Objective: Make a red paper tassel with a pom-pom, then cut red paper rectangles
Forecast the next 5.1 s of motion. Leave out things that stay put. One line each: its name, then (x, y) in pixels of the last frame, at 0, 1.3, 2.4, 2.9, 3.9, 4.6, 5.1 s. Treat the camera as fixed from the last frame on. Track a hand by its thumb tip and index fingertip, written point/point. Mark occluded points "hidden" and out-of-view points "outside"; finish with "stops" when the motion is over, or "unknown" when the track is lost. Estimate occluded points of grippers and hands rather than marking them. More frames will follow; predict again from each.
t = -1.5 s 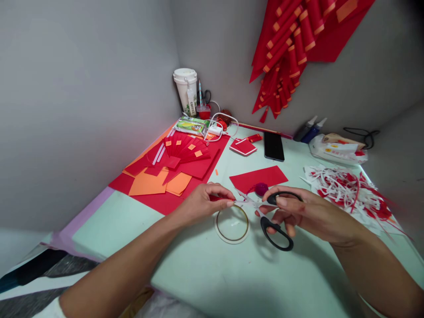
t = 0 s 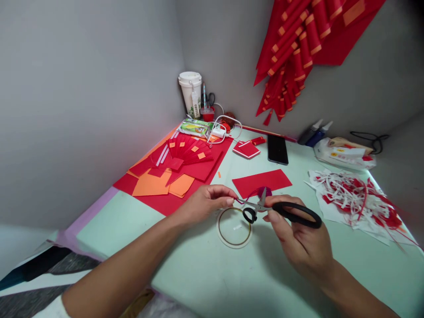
right hand: (271, 213)/(265, 205) (268, 221)/(264, 213) (267, 200)/(260, 203) (276, 203)/(270, 202) (276, 198)/(270, 197) (274, 199)/(267, 200) (274, 199)/(267, 200)

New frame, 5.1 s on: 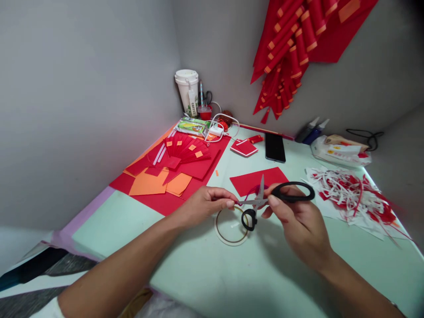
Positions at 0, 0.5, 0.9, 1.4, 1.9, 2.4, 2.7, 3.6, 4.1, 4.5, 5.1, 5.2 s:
black-handled scissors: (262, 202) (266, 204) (268, 234) (264, 243) (261, 244) (261, 240) (267, 218) (267, 204) (298, 203) (294, 237) (299, 241) (299, 241)
roll of white double-sided tape: (232, 225) (232, 225) (232, 225) (232, 225) (232, 225) (232, 225) (232, 225) (232, 225) (232, 225) (232, 225) (219, 211) (220, 210)
left hand: (238, 203)/(238, 206) (235, 200)/(236, 202) (233, 198)/(235, 200) (234, 197)/(236, 200) (235, 196)/(236, 199) (234, 197)/(235, 199) (235, 199)/(236, 201) (236, 199)/(237, 202) (233, 199)/(235, 202) (230, 197)/(233, 201) (228, 193)/(229, 192) (228, 193)/(228, 192)
right hand: (270, 197)/(264, 197) (274, 202)/(270, 201) (261, 234)/(256, 225) (259, 240)/(252, 233) (255, 241)/(248, 237) (256, 238)/(249, 231) (266, 224)/(261, 215) (275, 204)/(268, 202) (298, 214)/(292, 205) (310, 247)/(291, 235) (212, 222)/(210, 221) (214, 222)/(210, 222)

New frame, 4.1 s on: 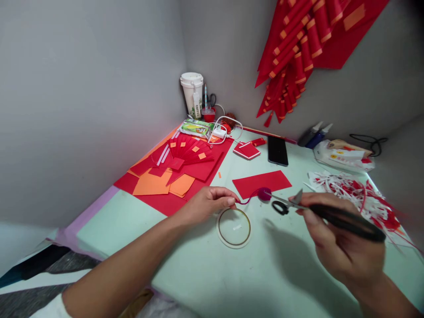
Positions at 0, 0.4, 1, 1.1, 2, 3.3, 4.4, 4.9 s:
black-handled scissors: (301, 207) (297, 241) (301, 245) (301, 245) (301, 245) (301, 245) (303, 243) (306, 246)
roll of white double-sided tape: (234, 228) (234, 228) (221, 214) (222, 213) (254, 246) (248, 255) (255, 254) (255, 254)
red tassel with pom-pom on a cord: (248, 201) (246, 200) (250, 197) (250, 196) (244, 201) (250, 214) stops
left hand: (237, 201)/(238, 204) (233, 199)/(235, 203) (231, 196)/(232, 194) (231, 195)/(231, 194) (232, 200)/(234, 198) (229, 237)/(228, 241) (220, 240)/(214, 249) (221, 242)/(216, 249)
right hand: (301, 218)/(296, 209) (312, 252)/(293, 239) (215, 224)/(212, 223) (216, 224)/(212, 224) (245, 227)/(244, 232) (242, 248)/(240, 255) (312, 263)/(313, 246) (318, 266)/(312, 250)

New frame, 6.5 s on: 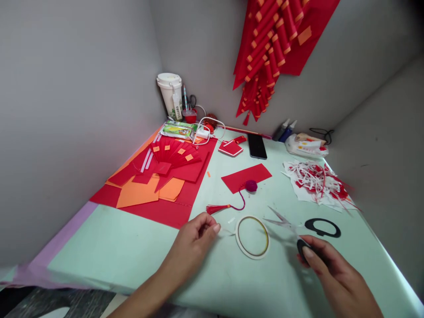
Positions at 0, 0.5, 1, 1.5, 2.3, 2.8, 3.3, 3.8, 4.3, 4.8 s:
roll of white double-sided tape: (252, 237) (252, 237) (252, 237) (249, 242) (254, 239) (258, 233) (261, 226) (262, 226) (262, 215) (267, 215)
left hand: (219, 224)/(214, 236) (220, 220)/(215, 230) (224, 235)/(210, 245) (221, 228)/(222, 235) (222, 241)/(224, 249) (229, 237)/(231, 245) (249, 242)/(252, 246) (252, 241)/(258, 240) (257, 247)/(262, 241) (273, 223)/(266, 228)
right hand: (305, 250)/(300, 240) (311, 240)/(308, 235) (258, 197)/(253, 187) (248, 235)/(230, 233) (247, 216)/(242, 217) (258, 210)/(247, 204) (264, 204)/(254, 197) (263, 202)/(255, 196) (268, 197)/(261, 192) (274, 197)/(267, 190)

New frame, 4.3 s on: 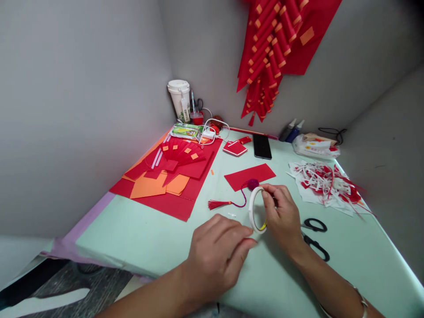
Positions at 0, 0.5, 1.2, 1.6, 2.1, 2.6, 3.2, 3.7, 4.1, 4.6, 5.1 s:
roll of white double-sided tape: (258, 210) (263, 211) (278, 201) stops
black smartphone: (262, 147) (262, 147) (262, 147) (257, 141) (260, 142) (228, 175) (226, 178) stops
left hand: (247, 236)/(252, 231) (264, 215)/(258, 220) (225, 169)/(225, 172) (223, 169)/(222, 174) (219, 165)/(225, 167) (221, 167)/(236, 171) (216, 167)/(231, 170) stops
right hand: (266, 194)/(260, 189) (271, 194)/(264, 186) (279, 170)/(282, 164) (257, 146)/(262, 143) (265, 143)/(257, 148) (225, 197)/(247, 170) (239, 191)/(240, 178) stops

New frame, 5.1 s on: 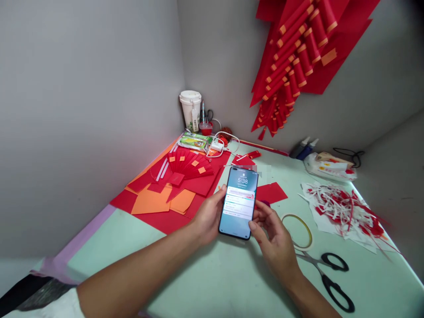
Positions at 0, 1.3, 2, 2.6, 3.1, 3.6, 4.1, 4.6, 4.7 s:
black smartphone: (238, 203) (238, 203) (237, 203) (236, 201) (225, 204) (229, 204) (234, 201) (226, 194) (226, 193)
left hand: (230, 187)/(243, 187) (229, 187)/(242, 187) (229, 186)/(243, 187) (228, 186)/(242, 187) (224, 185)/(243, 191) (226, 185)/(243, 189) (221, 181)/(243, 188) stops
right hand: (251, 221)/(254, 203) (251, 222)/(253, 203) (251, 222)/(253, 203) (255, 220)/(253, 201) (254, 221)/(253, 203) (252, 222)/(251, 202) (256, 216)/(252, 199) (250, 218)/(242, 206) (250, 217)/(243, 205)

